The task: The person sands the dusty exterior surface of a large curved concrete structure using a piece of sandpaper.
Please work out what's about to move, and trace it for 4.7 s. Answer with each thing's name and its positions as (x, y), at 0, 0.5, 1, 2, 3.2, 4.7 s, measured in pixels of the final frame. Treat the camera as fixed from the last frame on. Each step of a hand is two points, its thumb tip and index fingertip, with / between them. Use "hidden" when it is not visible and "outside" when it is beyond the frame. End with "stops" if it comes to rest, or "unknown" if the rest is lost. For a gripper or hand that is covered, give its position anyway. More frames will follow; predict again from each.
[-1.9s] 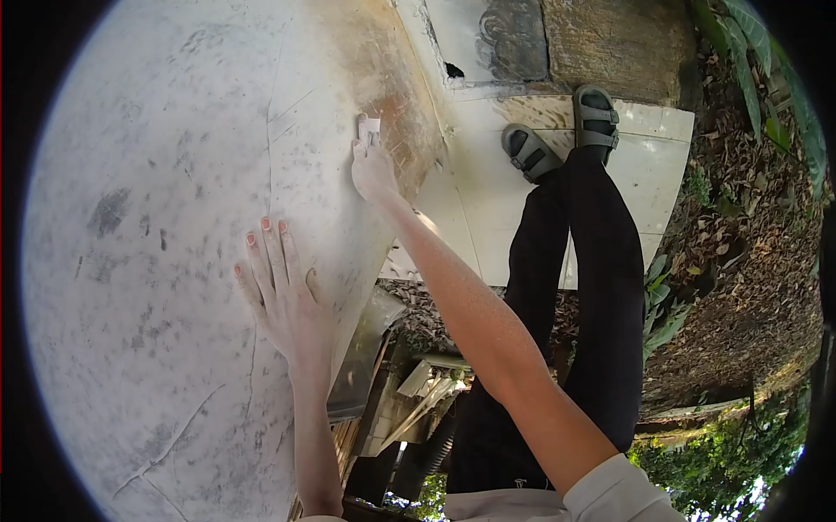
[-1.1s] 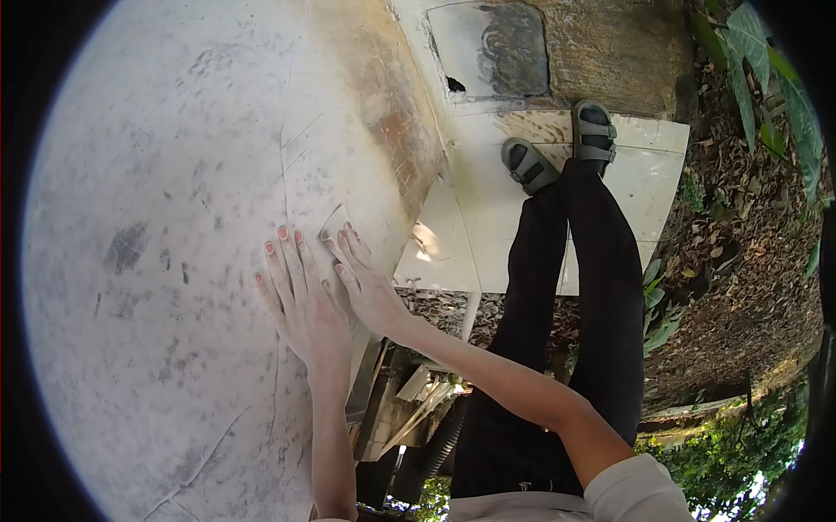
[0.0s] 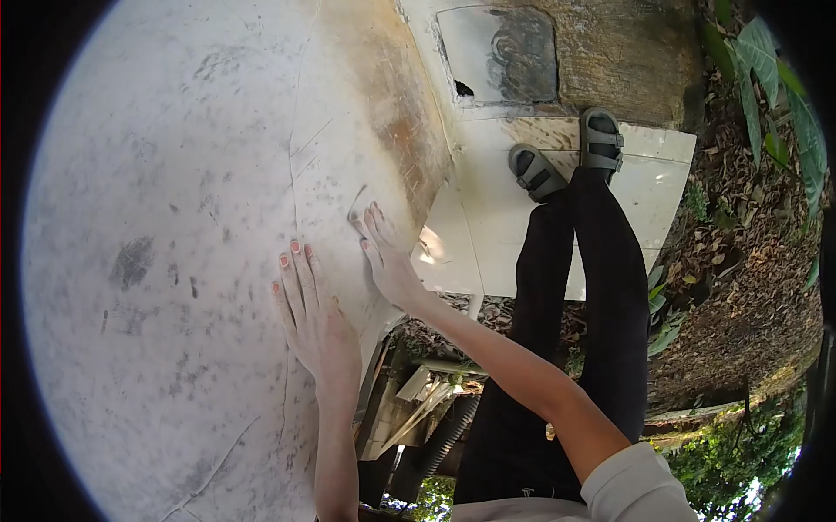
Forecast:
folded piece of sandpaper: (363, 206) (355, 141) (366, 129) (357, 199) (382, 182) (408, 194)
left hand: (327, 301)/(308, 248) (328, 307)/(312, 255) (330, 329)/(315, 282) (335, 374)/(306, 338) (334, 371)/(303, 332) (341, 347)/(310, 308)
right hand: (365, 245)/(367, 213) (355, 177)/(360, 147) (362, 158)/(370, 136) (354, 221)/(356, 194) (370, 200)/(384, 183) (396, 207)/(403, 195)

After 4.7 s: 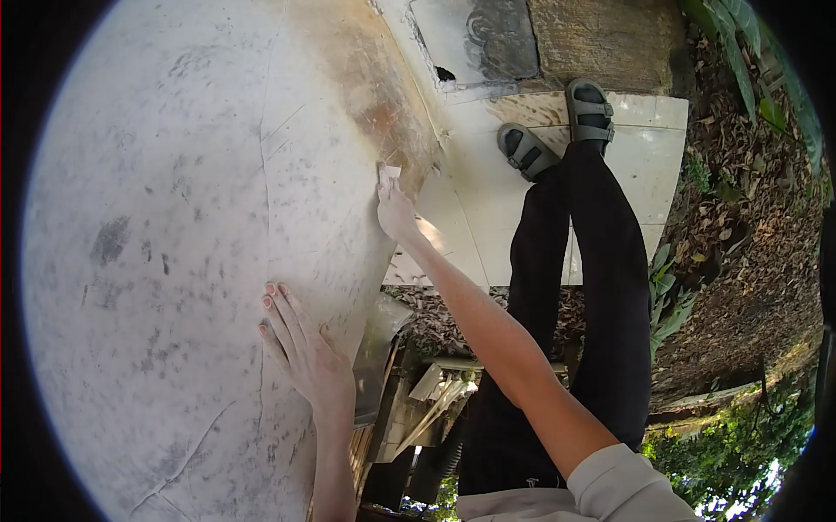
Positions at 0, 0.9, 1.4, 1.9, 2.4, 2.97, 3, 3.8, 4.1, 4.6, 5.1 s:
folded piece of sandpaper: (389, 175) (281, 246) (302, 278) (309, 237) (307, 139) (295, 96) (292, 116) (297, 134) (282, 56) (274, 35) (310, 88)
left hand: (319, 330)/(282, 288) (282, 386)/(233, 343) (286, 374)/(239, 332) (290, 358)/(246, 304) (287, 309)/(247, 257) (271, 224)/(236, 167) (273, 226)/(238, 167) (274, 236)/(244, 176) (276, 249)/(251, 190) (282, 260)/(257, 202) (285, 271)/(263, 209)
right hand: (376, 189)/(385, 178) (291, 288)/(286, 246) (314, 322)/(308, 281) (315, 280)/(314, 244) (309, 175)/(312, 146) (292, 126)/(300, 105) (290, 148)/(296, 123) (300, 167)/(294, 141) (283, 79)/(281, 58) (272, 65)/(275, 48) (309, 110)/(310, 86)

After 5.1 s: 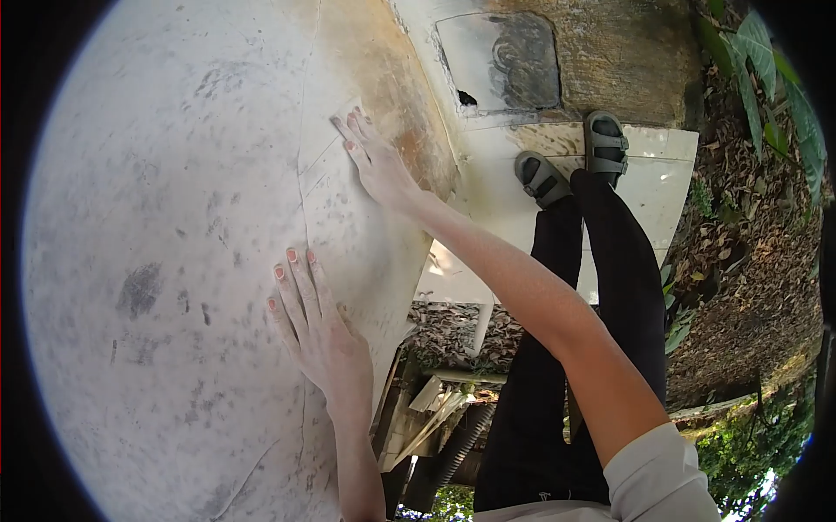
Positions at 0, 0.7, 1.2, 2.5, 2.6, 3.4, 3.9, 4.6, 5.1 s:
folded piece of sandpaper: (347, 117) (350, 139) (351, 295) (425, 254) (425, 251) (388, 308) (388, 310) (413, 241) (411, 225)
left hand: (330, 314)/(309, 254) (348, 341)/(324, 288) unknown
right hand: (347, 142)/(345, 114) (346, 166)/(348, 136) (356, 335)/(353, 299) (413, 268)/(423, 261) (410, 271)/(421, 262) (388, 338)/(394, 307) (393, 338)/(390, 308) (410, 263)/(414, 244) (404, 246)/(407, 231)

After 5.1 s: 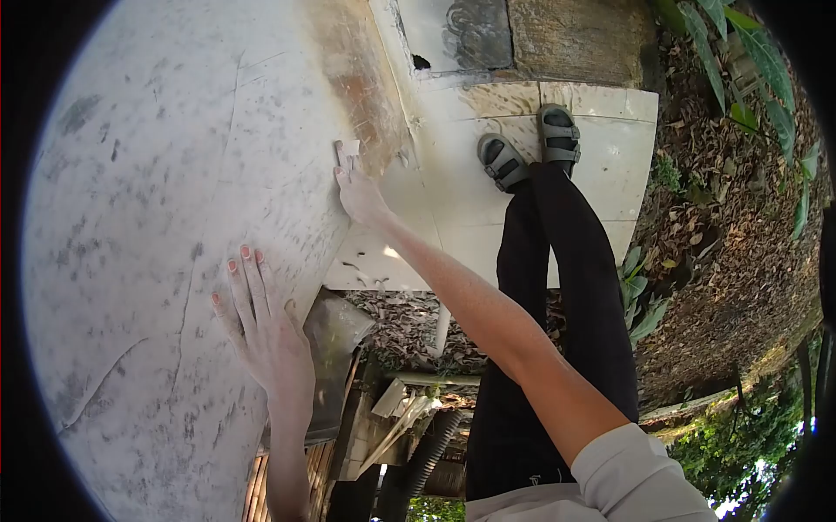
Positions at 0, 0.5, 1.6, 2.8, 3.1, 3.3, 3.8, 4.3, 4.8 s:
folded piece of sandpaper: (347, 151) (369, 158) (340, 197) (351, 122) (349, 127) (358, 152) (341, 160) (336, 114) (330, 75)
left hand: (284, 307)/(257, 252) (286, 307)/(260, 253) (284, 304)/(263, 244) (287, 302)/(267, 235) unknown
right hand: (338, 168)/(345, 163) (354, 165)/(357, 181) (337, 225)/(340, 204) (349, 145)/(344, 128) (348, 153)/(348, 133) (352, 171)/(351, 149) (341, 179)/(336, 158) (334, 137)/(331, 118) (328, 96)/(328, 77)

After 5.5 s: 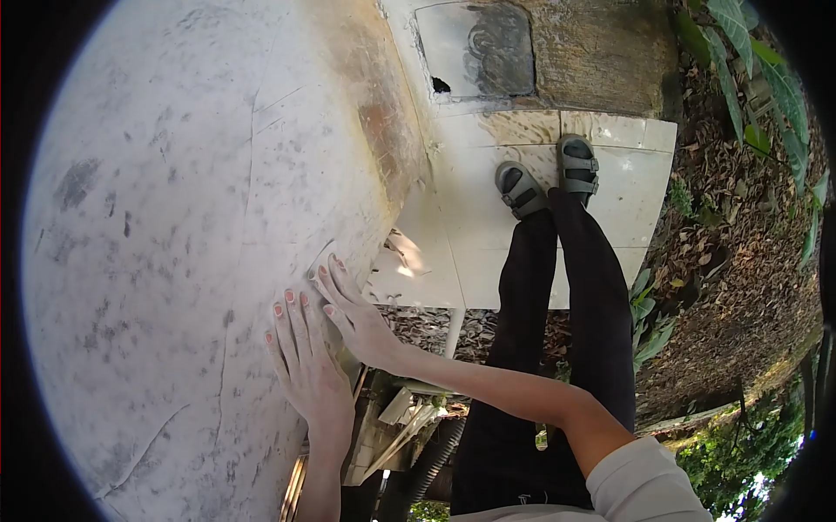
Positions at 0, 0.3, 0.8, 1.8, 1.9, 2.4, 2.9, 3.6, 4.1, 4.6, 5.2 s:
folded piece of sandpaper: (324, 264) (364, 169) (379, 197) (391, 193) (398, 182) (407, 175) (394, 155) (378, 202) (382, 180) (368, 138) (382, 172)
left hand: (319, 347)/(301, 297) (319, 359)/(302, 311) (309, 375)/(287, 327) (319, 347)/(296, 301) (329, 335)/(307, 289) unknown
right hand: (326, 305)/(319, 267) (353, 188)/(358, 173) (365, 214)/(371, 198) (380, 199)/(388, 188) (387, 190)/(396, 182) (396, 183)/(400, 174) (388, 168)/(390, 153) (375, 227)/(373, 204) (380, 208)/(376, 185) (368, 165)/(365, 142) (384, 196)/(376, 175)

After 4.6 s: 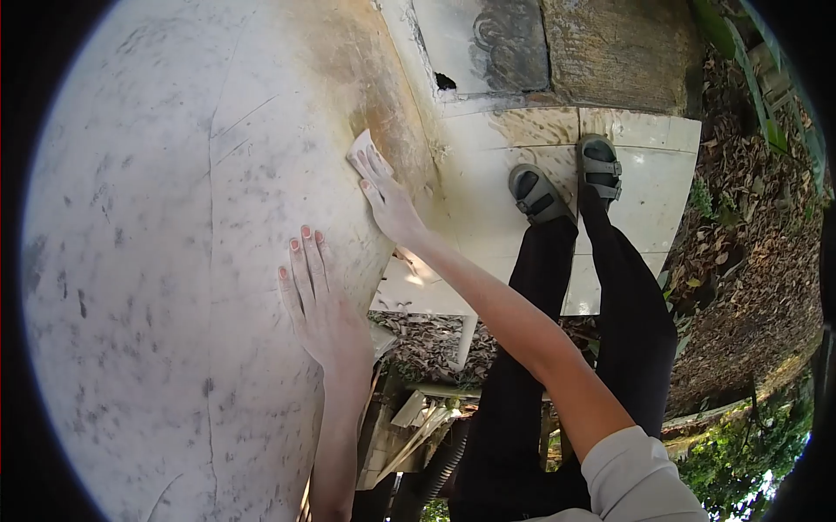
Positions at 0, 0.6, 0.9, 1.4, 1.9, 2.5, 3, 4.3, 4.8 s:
folded piece of sandpaper: (362, 149) (381, 187) (332, 52) (345, 82) (378, 141) (364, 115) (341, 131) (355, 225) (365, 171)
left hand: (332, 291)/(318, 234) (329, 268)/(310, 209) unknown
right hand: (364, 181)/(358, 154) (384, 215)/(375, 190) (331, 72)/(331, 52) (344, 107)/(339, 85) (375, 166)/(371, 142) (362, 131)/(365, 115) (340, 139)/(346, 119) (359, 242)/(363, 217) (365, 200)/(364, 171)

